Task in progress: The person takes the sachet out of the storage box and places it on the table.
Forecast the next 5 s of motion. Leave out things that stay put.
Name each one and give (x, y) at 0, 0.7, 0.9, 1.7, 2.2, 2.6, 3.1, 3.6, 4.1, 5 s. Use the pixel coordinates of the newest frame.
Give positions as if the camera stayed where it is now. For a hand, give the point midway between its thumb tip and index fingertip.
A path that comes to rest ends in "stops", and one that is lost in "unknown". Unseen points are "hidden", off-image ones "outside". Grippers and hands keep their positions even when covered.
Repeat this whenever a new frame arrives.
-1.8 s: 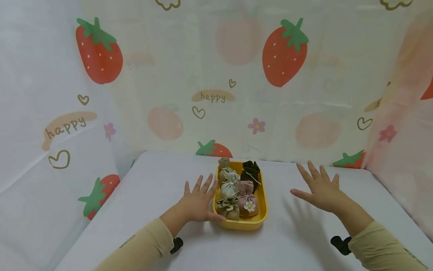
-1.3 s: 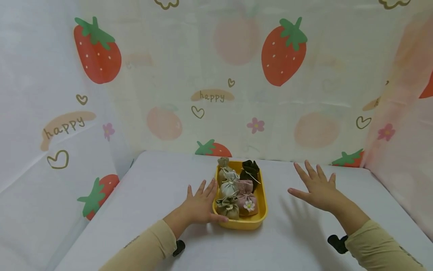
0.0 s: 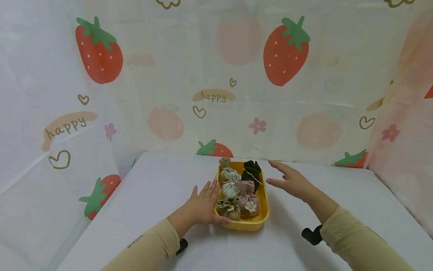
pink drawstring sachet with flower: (248, 202) (248, 202) (248, 203) (249, 203) (251, 197) (253, 192) (258, 185) (270, 178) (283, 176) (287, 181)
right hand: (260, 168) (241, 183) (240, 185) (244, 188) (249, 182) (250, 178) (257, 169) (269, 161) (282, 160) (287, 167)

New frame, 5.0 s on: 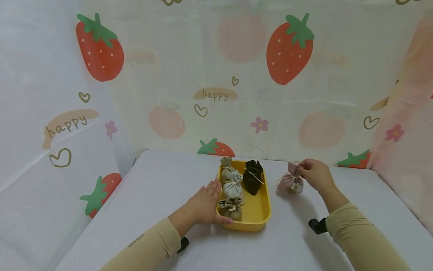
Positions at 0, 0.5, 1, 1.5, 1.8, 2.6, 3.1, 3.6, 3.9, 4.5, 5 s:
right hand: (289, 167) (287, 170) (287, 167) (286, 162) (278, 161) (245, 180) (232, 193) (230, 199) (230, 199) (229, 198) (235, 191)

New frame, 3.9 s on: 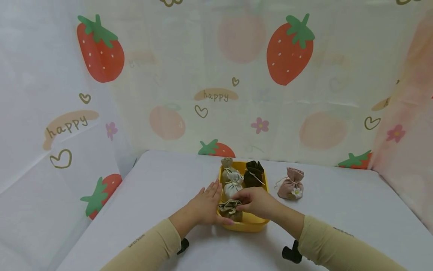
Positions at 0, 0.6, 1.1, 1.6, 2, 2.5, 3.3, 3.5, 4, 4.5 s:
olive drawstring sachet: (231, 210) (230, 211) (237, 209) (247, 197) (256, 187) (279, 175) (313, 167) (317, 167) (317, 176) (313, 184)
right hand: (230, 200) (230, 199) (236, 192) (247, 180) (256, 171) (279, 158) (314, 148) (318, 150) (316, 159) (311, 166)

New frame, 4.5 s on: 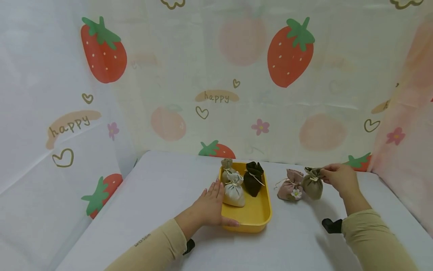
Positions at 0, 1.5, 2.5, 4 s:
right hand: (311, 167) (314, 159) (292, 153) (253, 170)

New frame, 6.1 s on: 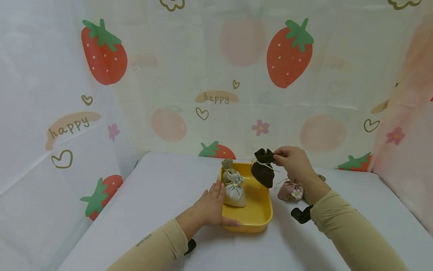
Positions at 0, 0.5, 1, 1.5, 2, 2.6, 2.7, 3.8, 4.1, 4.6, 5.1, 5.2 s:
dark brown drawstring sachet: (263, 169) (280, 161) (303, 158) (322, 161) (335, 168) (332, 181) (331, 183) (329, 188) stops
right hand: (266, 155) (284, 146) (307, 143) (328, 147) (339, 155) (334, 168) (333, 170) (332, 173) (333, 170) (332, 165) (319, 160) (314, 159)

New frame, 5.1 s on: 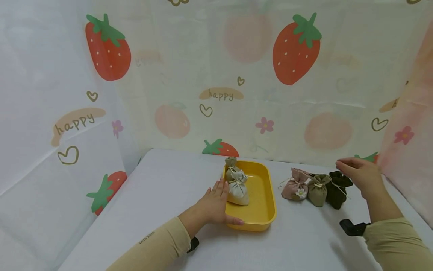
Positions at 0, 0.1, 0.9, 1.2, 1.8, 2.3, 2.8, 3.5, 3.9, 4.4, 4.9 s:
off-white drawstring sachet: (238, 190) (238, 190) (238, 190) (238, 190) (238, 190) (238, 190) (238, 190) (238, 191) (239, 190) (240, 185) (243, 178)
right hand: (324, 160) (319, 158) (284, 156) (270, 159) (248, 162) (240, 166) (236, 173) (236, 175) (236, 174) (238, 169) (242, 163)

